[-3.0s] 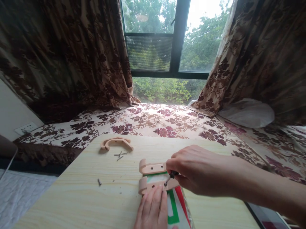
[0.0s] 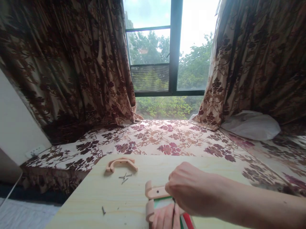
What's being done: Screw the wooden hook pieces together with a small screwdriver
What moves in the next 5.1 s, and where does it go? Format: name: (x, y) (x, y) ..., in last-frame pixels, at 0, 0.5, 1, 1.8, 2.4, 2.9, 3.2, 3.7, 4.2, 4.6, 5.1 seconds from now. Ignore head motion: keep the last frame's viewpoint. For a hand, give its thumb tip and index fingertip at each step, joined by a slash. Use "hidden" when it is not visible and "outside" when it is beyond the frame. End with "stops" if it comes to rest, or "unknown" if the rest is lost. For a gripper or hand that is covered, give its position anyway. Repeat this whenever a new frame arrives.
right hand: (181, 196)/(182, 202) (181, 194)/(187, 201) (180, 203)/(184, 207) (182, 196)/(182, 201) (180, 198)/(182, 206) (181, 195)/(179, 199) (181, 202)/(185, 211) (182, 196)/(184, 206) (185, 202)/(192, 213) (187, 199)/(189, 206) (181, 200)/(186, 210)

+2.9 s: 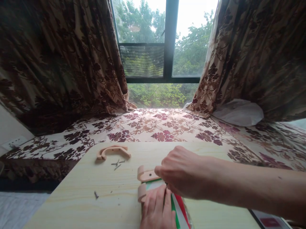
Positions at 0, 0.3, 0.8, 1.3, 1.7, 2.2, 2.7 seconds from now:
left hand: (171, 209)/(167, 191) (168, 208)/(169, 193) (174, 211)/(169, 192) (175, 212)/(168, 191) (176, 212)/(170, 192) (170, 208)/(170, 192) (169, 209)/(169, 192)
right hand: (172, 178)/(169, 182) (171, 184)/(175, 192) (173, 179)/(174, 188) (176, 184)/(182, 193) (177, 181)/(179, 187) (171, 183)/(176, 191) (176, 181)/(176, 183)

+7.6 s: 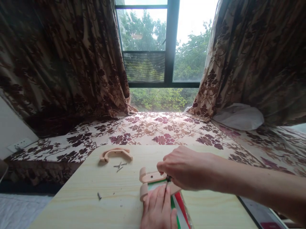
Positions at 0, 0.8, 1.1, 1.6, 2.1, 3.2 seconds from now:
small black-handled screwdriver: (169, 178) (167, 176) (167, 178) (165, 179) (167, 176) (165, 169)
left hand: (171, 208)/(168, 191) (171, 209)/(168, 190) (170, 209)/(167, 190) (172, 209)/(167, 192) (161, 202)/(168, 189) (166, 208)/(168, 190)
right hand: (177, 176)/(169, 177) (171, 176)/(171, 175) (173, 177)/(169, 179) (170, 178)/(171, 179) (169, 178)/(167, 175) (162, 171)/(164, 171)

